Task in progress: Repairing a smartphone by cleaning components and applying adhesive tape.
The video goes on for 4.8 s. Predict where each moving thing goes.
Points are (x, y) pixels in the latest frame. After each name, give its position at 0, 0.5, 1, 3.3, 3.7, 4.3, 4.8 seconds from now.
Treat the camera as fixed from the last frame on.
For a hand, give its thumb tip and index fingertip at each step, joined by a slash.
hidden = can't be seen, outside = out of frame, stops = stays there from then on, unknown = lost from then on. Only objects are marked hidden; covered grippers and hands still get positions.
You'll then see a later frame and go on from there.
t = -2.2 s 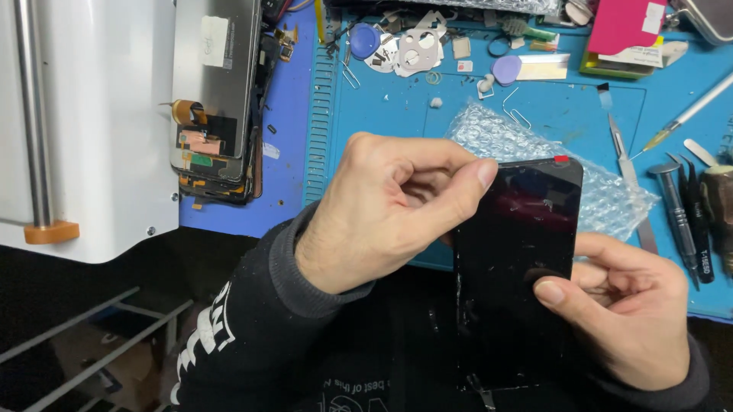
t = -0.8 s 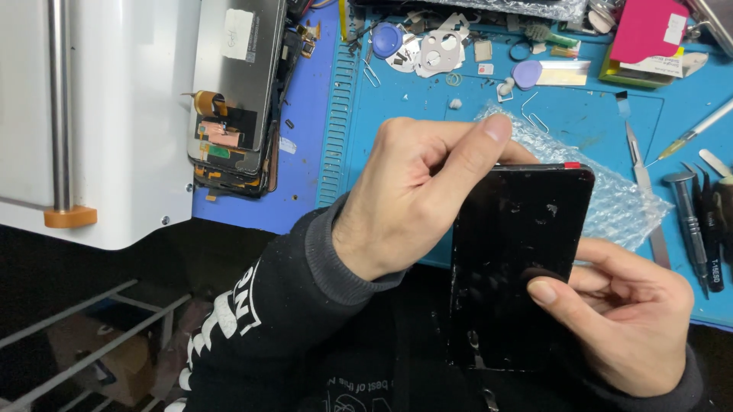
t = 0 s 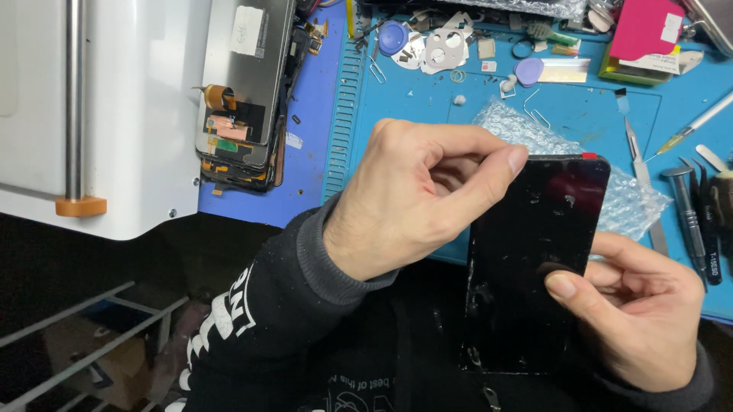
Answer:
black smartphone: (531, 265) (541, 249) (522, 262) (493, 186) (471, 197) (467, 204) (464, 214)
roll of masking tape: hidden hidden hidden hidden hidden (551, 262) (686, 292)
left hand: (517, 160)/(517, 164) (475, 120)/(511, 149) (483, 164)/(476, 188) (491, 197)/(455, 161) (460, 206)/(415, 182) (494, 277)/(480, 262) (455, 243)/(426, 192)
right hand: (561, 281)/(560, 242) (567, 265)/(569, 230) (552, 267)/(554, 233) outside unknown

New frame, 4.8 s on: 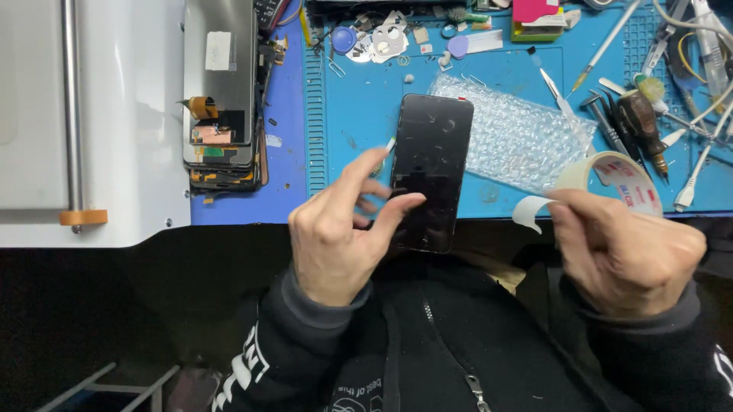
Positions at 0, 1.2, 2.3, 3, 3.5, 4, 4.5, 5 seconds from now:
black smartphone: (429, 172) (466, 183) (450, 181) (453, 179) (453, 179) (458, 198) (457, 189) (477, 180)
roll of masking tape: (610, 195) (627, 191) (552, 194) (553, 192) (554, 195) (572, 211) (557, 212) hidden
left hand: (429, 201)/(395, 162) (468, 203)/(434, 165) (493, 228)/(454, 135) (472, 186)/(451, 134) (466, 187)/(440, 147) (459, 208)/(445, 135) (498, 229)/(444, 92) (495, 252)/(482, 103)
right hand: (552, 202)/(557, 191) (592, 218)/(597, 202) (499, 206)/(507, 208) (497, 197)/(511, 209) (506, 198)/(511, 194) (521, 212)/(523, 220) (511, 214)/(496, 221) (511, 236)/(499, 239)

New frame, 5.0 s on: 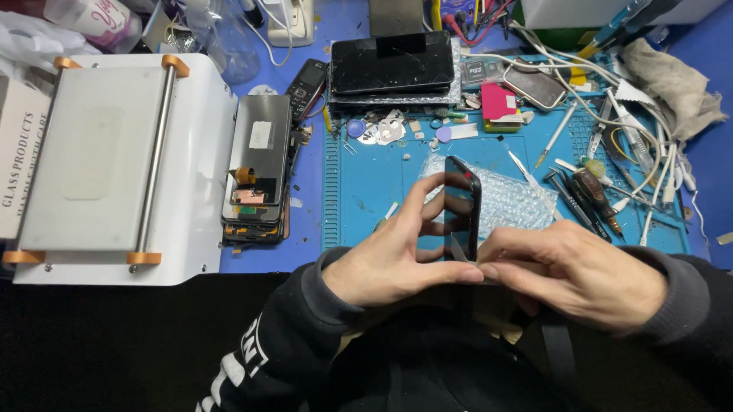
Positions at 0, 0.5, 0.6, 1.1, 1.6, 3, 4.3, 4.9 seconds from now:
black smartphone: (463, 229) (465, 233) (462, 232) (456, 239) (447, 252) (460, 247) (460, 220) (457, 229)
roll of masking tape: hidden hidden hidden (540, 233) hidden (539, 256) hidden (518, 236)
left hand: (479, 282)/(464, 175) (478, 281)/(470, 168) (478, 277)/(474, 181) (463, 281)/(473, 219) (455, 274)/(465, 207) (440, 246)/(435, 202) (464, 253)/(454, 186) (460, 270)/(469, 205)
right hand: (495, 275)/(487, 280) (496, 285)/(484, 278) (498, 283)/(483, 271) (516, 282)/(499, 254) (504, 265)/(498, 248) (511, 257)/(504, 256) (495, 257)/(482, 242) (495, 285)/(473, 252)

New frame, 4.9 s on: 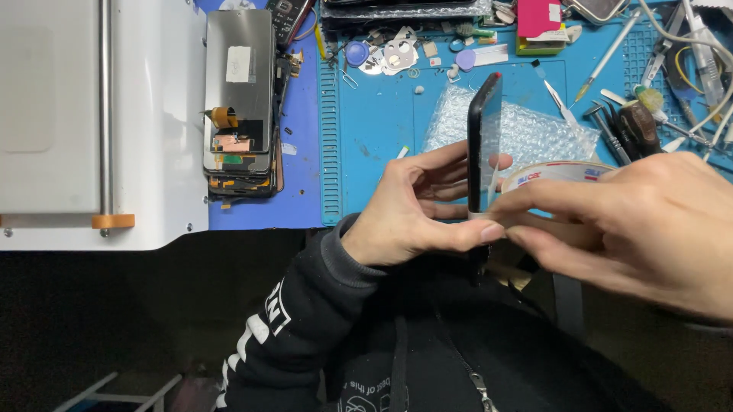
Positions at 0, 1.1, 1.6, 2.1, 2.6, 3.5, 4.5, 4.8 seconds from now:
black smartphone: (483, 181) (453, 176) (451, 159) (458, 150) (444, 168) (421, 132) (499, 113) (493, 160)
roll of masking tape: (555, 189) hidden hidden hidden (566, 150) (562, 147) (585, 125) (641, 165)
left hand: (486, 233)/(497, 151) (465, 200)/(481, 173) (492, 180)/(484, 154) (474, 167)/(477, 154) (491, 182)/(485, 145) (445, 115)/(439, 101) (457, 154)/(471, 125) (467, 189)/(473, 162)
right hand: (521, 245)/(496, 207) (508, 180)/(516, 160) (510, 176)/(524, 162) (524, 166)/(524, 158) (516, 181)/(511, 151) (487, 139)/(553, 82) (541, 132)/(567, 79) (595, 172)/(629, 116)

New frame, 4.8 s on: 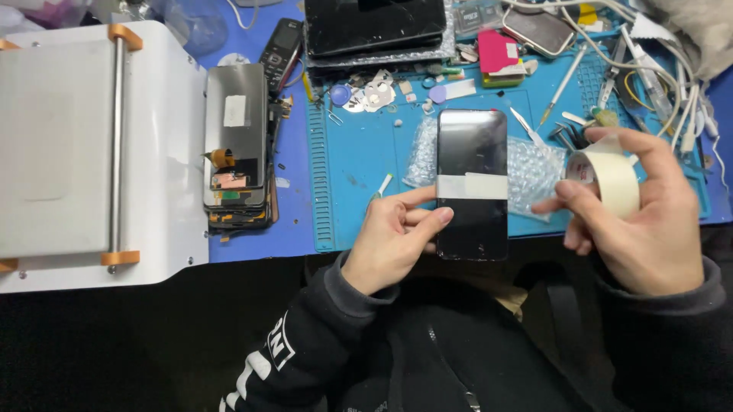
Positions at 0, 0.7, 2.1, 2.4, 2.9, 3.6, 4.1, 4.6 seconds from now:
black smartphone: (472, 185) (466, 179) (494, 181) (485, 160) (479, 162) stops
roll of masking tape: (602, 183) (511, 233) (646, 223) (583, 226) (570, 223) (557, 213) stops
left hand: (450, 213)/(455, 187) (478, 224)/(478, 198) (511, 202)/(461, 150) (492, 165)/(468, 130) (496, 172)/(453, 114) (484, 164)/(439, 113) (518, 205)/(450, 114) (516, 229)/(442, 115)
right hand: (562, 191)/(587, 140) (471, 275)/(475, 197) (624, 220)/(637, 209) (619, 214)/(602, 209) (523, 229)/(535, 227) (516, 228)/(530, 227) (519, 225)/(532, 224) (523, 224)/(533, 226)

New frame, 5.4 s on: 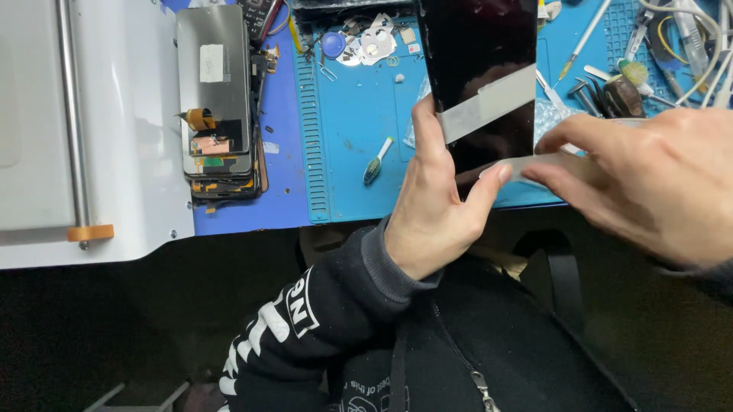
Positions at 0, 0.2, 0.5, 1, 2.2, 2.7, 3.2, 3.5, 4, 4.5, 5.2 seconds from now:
black smartphone: (487, 101) (482, 106) (479, 114) (469, 112) (473, 98) (476, 118) (475, 123) (465, 120) (439, 119) (428, 117) (426, 110)
roll of masking tape: (596, 154) (599, 174) (632, 174) (602, 185) (568, 190) (569, 197) (582, 181) (590, 172) (603, 157) hidden hidden
left hand: (507, 169)/(450, 90) (506, 184)/(458, 100) (507, 207)/(461, 112) (487, 218)/(463, 91) (481, 197)/(480, 93) (491, 220)/(454, 60) (498, 228)/(481, 82) (497, 222)/(473, 95) (481, 229)/(475, 97) (475, 216)/(473, 98) (481, 189)/(475, 125)
right hand: (542, 182)/(560, 155) (548, 189)/(557, 165) (570, 197)/(565, 186) (562, 208)/(551, 200) (534, 192)/(526, 196) (515, 210)/(515, 208) (515, 217)/(502, 215) (524, 221)/(504, 195) (551, 185)/(555, 167) (540, 181)/(544, 166) (508, 178)/(511, 152)

